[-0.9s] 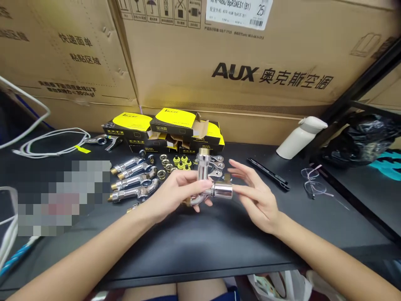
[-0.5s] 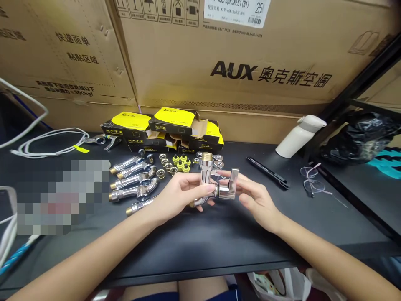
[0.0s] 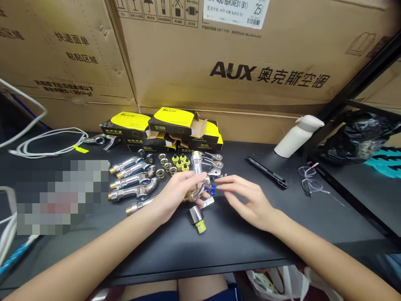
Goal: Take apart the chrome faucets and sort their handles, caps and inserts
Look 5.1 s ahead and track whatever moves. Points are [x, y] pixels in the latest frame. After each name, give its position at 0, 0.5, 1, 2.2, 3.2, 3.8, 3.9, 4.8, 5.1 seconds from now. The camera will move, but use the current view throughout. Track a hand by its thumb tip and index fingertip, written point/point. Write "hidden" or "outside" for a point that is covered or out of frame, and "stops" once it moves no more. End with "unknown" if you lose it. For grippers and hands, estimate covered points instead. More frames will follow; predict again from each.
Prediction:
chrome faucet body: [197, 177] [182, 158] [182, 159] [156, 142] [177, 157] [180, 158] [181, 165] [197, 170] [197, 169]
chrome handle with yellow cartridge: [198, 218] [198, 218] [198, 218] [198, 218] [227, 184] [237, 175] [240, 172] stops
left hand: [206, 171]/[207, 182] [194, 157]/[196, 163] [194, 159]/[194, 165] [165, 139]/[173, 142] [181, 154]/[192, 157] [187, 158]/[188, 157] [189, 160]/[182, 163] [203, 172]/[201, 169] [202, 173]/[200, 169]
right hand: [228, 200]/[215, 190] outside outside outside [222, 187]/[218, 175] [216, 171]/[213, 165] [198, 175]/[192, 175] [213, 171]/[208, 173] [214, 169]/[211, 168]

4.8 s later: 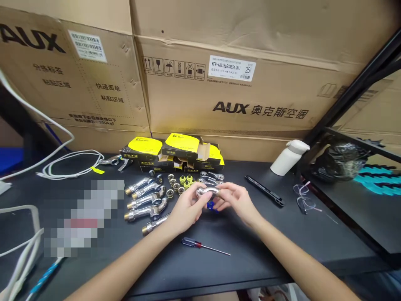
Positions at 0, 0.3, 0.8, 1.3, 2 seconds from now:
chrome faucet body: [206, 191] [205, 191] [203, 193] [204, 193] [150, 219]
left hand: [211, 193]/[209, 190] [210, 194]/[207, 190] [210, 187]/[209, 191] [207, 185]/[209, 191] [164, 224]/[166, 209]
right hand: [220, 193]/[214, 194] [221, 191]/[217, 189] [223, 200]/[218, 193] [217, 195]/[214, 193] [215, 205]/[213, 195]

